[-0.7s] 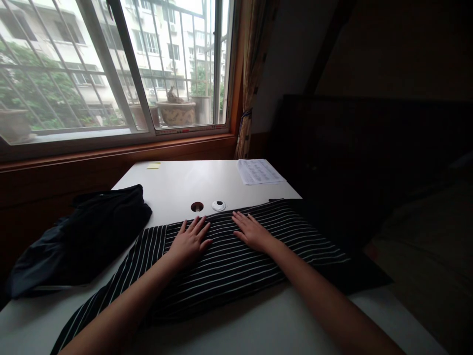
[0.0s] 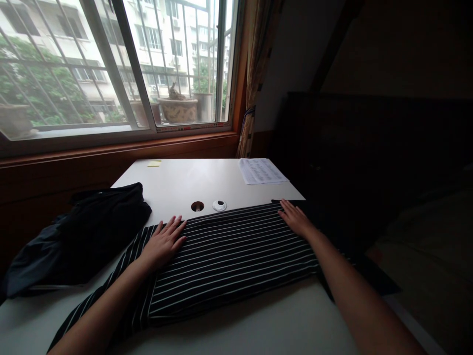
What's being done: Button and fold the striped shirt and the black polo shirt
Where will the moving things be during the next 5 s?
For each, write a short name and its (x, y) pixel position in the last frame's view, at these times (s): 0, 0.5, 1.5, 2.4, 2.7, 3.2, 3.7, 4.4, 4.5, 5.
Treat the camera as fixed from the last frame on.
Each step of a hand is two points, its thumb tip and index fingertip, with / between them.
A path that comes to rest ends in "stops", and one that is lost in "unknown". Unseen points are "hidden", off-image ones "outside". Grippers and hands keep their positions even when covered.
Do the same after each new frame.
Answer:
left hand: (185, 237)/(187, 221) (228, 310)/(240, 275) (204, 241)/(205, 223) unknown
right hand: (280, 212)/(279, 201) (280, 213)/(280, 201) (222, 235)/(221, 217) (264, 218)/(266, 207) (275, 214)/(281, 204) unknown

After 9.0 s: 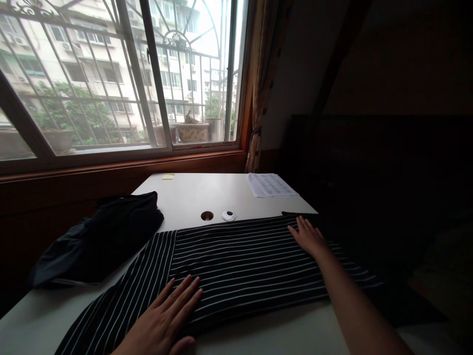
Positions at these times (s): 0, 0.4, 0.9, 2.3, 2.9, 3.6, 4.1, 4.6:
left hand: (191, 339)/(202, 294) (124, 338)/(133, 300) (117, 326)/(128, 290) (188, 247)/(188, 231) stops

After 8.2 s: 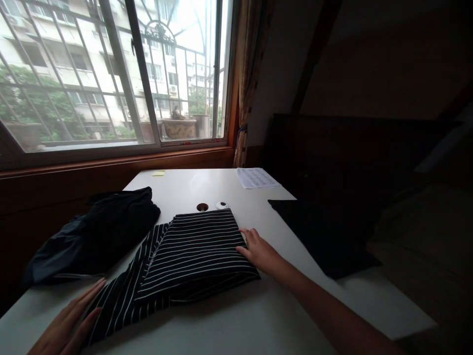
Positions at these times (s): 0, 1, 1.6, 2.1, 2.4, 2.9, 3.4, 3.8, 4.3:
black shirt with white stripes: (194, 258) (233, 249) (234, 249) (235, 247) (235, 247) (233, 249) (226, 257) (230, 251) (251, 224)
left hand: (94, 311)/(103, 283) (97, 310)/(108, 283) (192, 224)/(192, 221) (216, 218)/(210, 218) (216, 217)/(210, 217) (209, 205)/(205, 204) (193, 228)/(190, 226) (212, 192)/(208, 188) (228, 138)/(224, 133)
right hand: (239, 247)/(237, 231) (275, 222)/(270, 218) (241, 292)/(235, 278) (241, 283)/(237, 281) (244, 283)/(239, 280) (257, 283)/(250, 277) (241, 314)/(233, 311) (294, 221)/(289, 216) (346, 130)/(344, 128)

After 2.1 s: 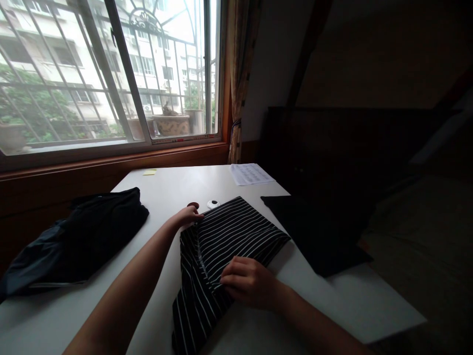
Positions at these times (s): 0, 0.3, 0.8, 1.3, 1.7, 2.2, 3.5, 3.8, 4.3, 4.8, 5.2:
black shirt with white stripes: (225, 247) (226, 246) (220, 251) (212, 262) (214, 255) (236, 224) (207, 269) (206, 269) (208, 268) (214, 264) (217, 268)
left hand: (205, 218)/(199, 218) (205, 217)/(198, 217) (194, 206)/(191, 204) (178, 231)/(176, 228) (195, 192)/(193, 188) (210, 133)/(206, 128) (166, 244)/(167, 240) (181, 240)/(180, 234) (169, 239)/(170, 235) (209, 224)/(207, 213) (189, 245)/(191, 230)
right hand: (225, 287)/(221, 285) (228, 287)/(222, 285) (236, 290)/(227, 285) (220, 323)/(210, 321) (274, 223)/(269, 218) (329, 121)/(327, 118) (272, 247)/(266, 228) (266, 243)/(260, 232) (273, 241)/(260, 233) (272, 236)/(260, 228) (252, 219)/(245, 217)

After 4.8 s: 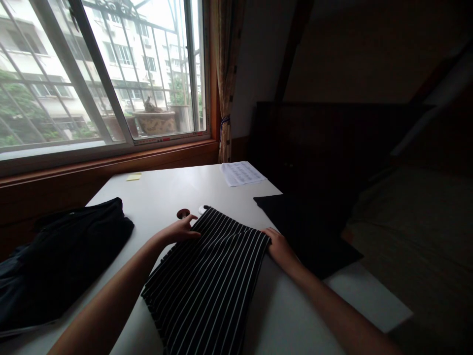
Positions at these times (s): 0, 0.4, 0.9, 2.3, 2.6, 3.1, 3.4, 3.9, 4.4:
black shirt with white stripes: (209, 278) (213, 282) (210, 280) (207, 281) (204, 279) (190, 274) (184, 265) (182, 267) (187, 263)
left hand: (201, 235)/(199, 221) (180, 263)/(182, 242) (179, 228)/(185, 222) (180, 223)/(179, 221) (177, 222)/(176, 220) (161, 217)/(159, 216) (148, 216)/(148, 215) (178, 236)/(180, 230) (145, 295)/(152, 270)
right hand: (267, 241)/(255, 234) (247, 224)/(239, 222) (242, 222)/(235, 220) (235, 223)/(234, 214) (234, 234)/(235, 218) (221, 252)/(223, 222) (214, 243)/(216, 218) (223, 302)/(224, 250) (230, 281)/(228, 239)

